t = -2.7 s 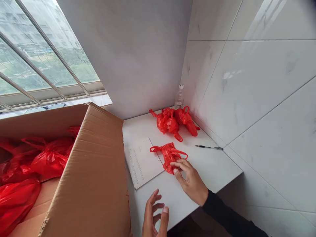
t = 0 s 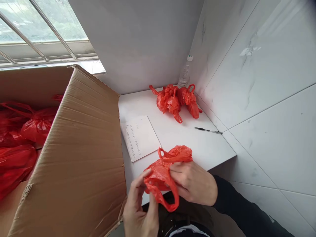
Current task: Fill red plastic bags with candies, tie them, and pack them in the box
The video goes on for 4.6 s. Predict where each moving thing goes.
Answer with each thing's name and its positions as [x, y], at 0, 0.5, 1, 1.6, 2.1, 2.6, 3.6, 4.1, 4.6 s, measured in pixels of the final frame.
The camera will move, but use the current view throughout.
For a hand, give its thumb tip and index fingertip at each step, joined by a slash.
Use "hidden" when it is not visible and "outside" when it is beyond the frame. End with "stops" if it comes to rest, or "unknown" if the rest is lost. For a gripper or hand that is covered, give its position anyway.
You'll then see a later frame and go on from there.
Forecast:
red plastic bag of candies: [165, 172] [164, 173] [168, 175] [162, 181] [162, 176] [161, 177] [161, 179] stops
left hand: [159, 187]/[149, 173] [152, 186]/[145, 185] [158, 184]/[152, 177] [140, 183]/[138, 173] [144, 182]/[141, 172] [144, 181]/[141, 172] [148, 182]/[146, 177] [148, 182]/[145, 179] [146, 183]/[144, 181]

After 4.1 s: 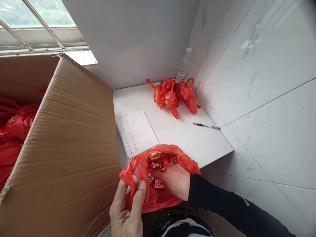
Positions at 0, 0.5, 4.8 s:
red plastic bag of candies: [157, 176] [158, 177] [160, 192]

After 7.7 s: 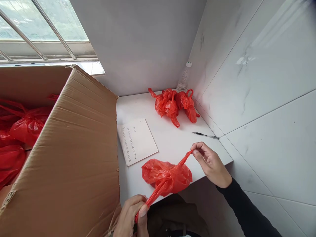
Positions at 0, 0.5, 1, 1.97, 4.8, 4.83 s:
red plastic bag of candies: [166, 176] [166, 173] [168, 178] [170, 181] [8, 163] [8, 163]
right hand: [193, 150]/[191, 151] [189, 152]/[191, 154] [190, 153]/[185, 146] [194, 161]/[186, 162] [166, 124]/[165, 118] [165, 123]/[164, 117]

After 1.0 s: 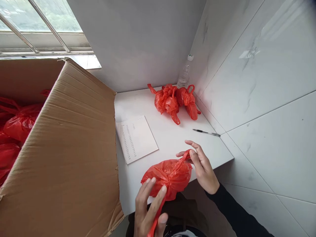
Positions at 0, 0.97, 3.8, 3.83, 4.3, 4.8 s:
red plastic bag of candies: [168, 176] [171, 179] [0, 162] stops
red plastic bag of candies: [171, 106] [171, 106] [171, 106] [171, 106] [172, 124] [164, 164]
left hand: [162, 208]/[165, 191] [162, 191]/[165, 172] unknown
right hand: [191, 152]/[186, 144] [195, 159]/[187, 161] [167, 121]/[165, 115] [166, 121]/[164, 114] [176, 137]/[172, 132] [174, 169]/[167, 159]

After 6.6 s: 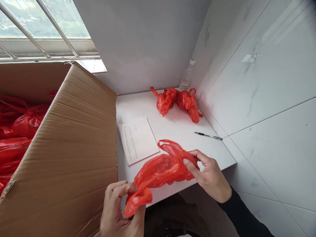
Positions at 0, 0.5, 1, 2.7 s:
red plastic bag of candies: [160, 170] [165, 171] [158, 173] [160, 180]
right hand: [186, 159]/[186, 164] [183, 199]/[173, 203] [173, 177]/[168, 176] [173, 167]/[168, 168]

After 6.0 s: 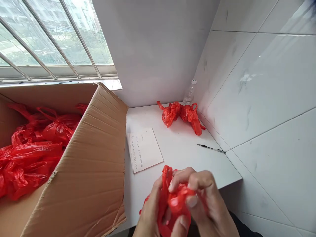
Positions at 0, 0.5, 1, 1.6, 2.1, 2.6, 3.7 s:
red plastic bag of candies: [168, 204] [164, 202] [161, 205] [164, 202] [162, 190] [160, 186] [159, 180]
right hand: [189, 195]/[187, 198] [174, 192]/[166, 186] [169, 183]/[157, 178] [165, 184]/[163, 188] [187, 163]/[186, 167] [182, 163]/[180, 167] [160, 183]/[156, 169]

